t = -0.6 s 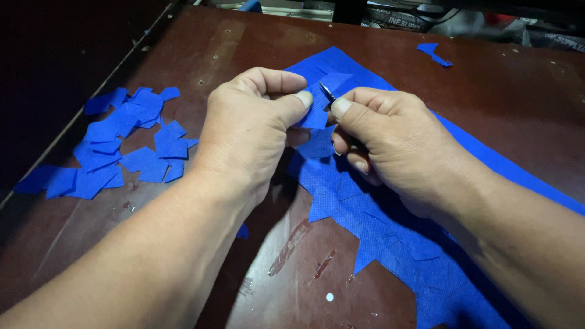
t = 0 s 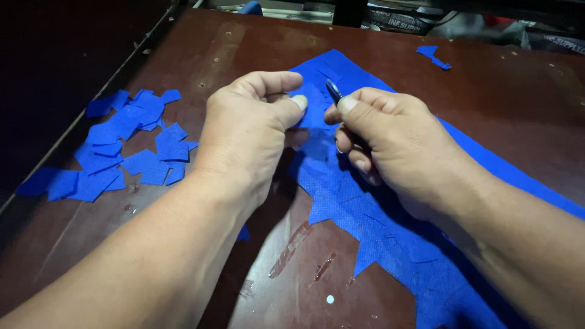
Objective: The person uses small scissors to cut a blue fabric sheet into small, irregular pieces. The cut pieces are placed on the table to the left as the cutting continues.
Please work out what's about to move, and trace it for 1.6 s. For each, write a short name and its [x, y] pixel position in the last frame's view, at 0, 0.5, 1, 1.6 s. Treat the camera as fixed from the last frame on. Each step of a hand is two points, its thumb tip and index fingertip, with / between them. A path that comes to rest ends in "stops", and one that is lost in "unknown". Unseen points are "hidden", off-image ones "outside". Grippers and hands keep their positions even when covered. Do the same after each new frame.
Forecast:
small black scissors: [345, 111] [346, 110] [345, 111] [359, 116]
left hand: [306, 97]/[304, 78] [306, 94]/[294, 87] [317, 102]/[307, 98] [307, 102]/[309, 87]
right hand: [340, 103]/[330, 117] [340, 100]/[340, 126] [340, 100]/[341, 126] [354, 92]/[336, 111]

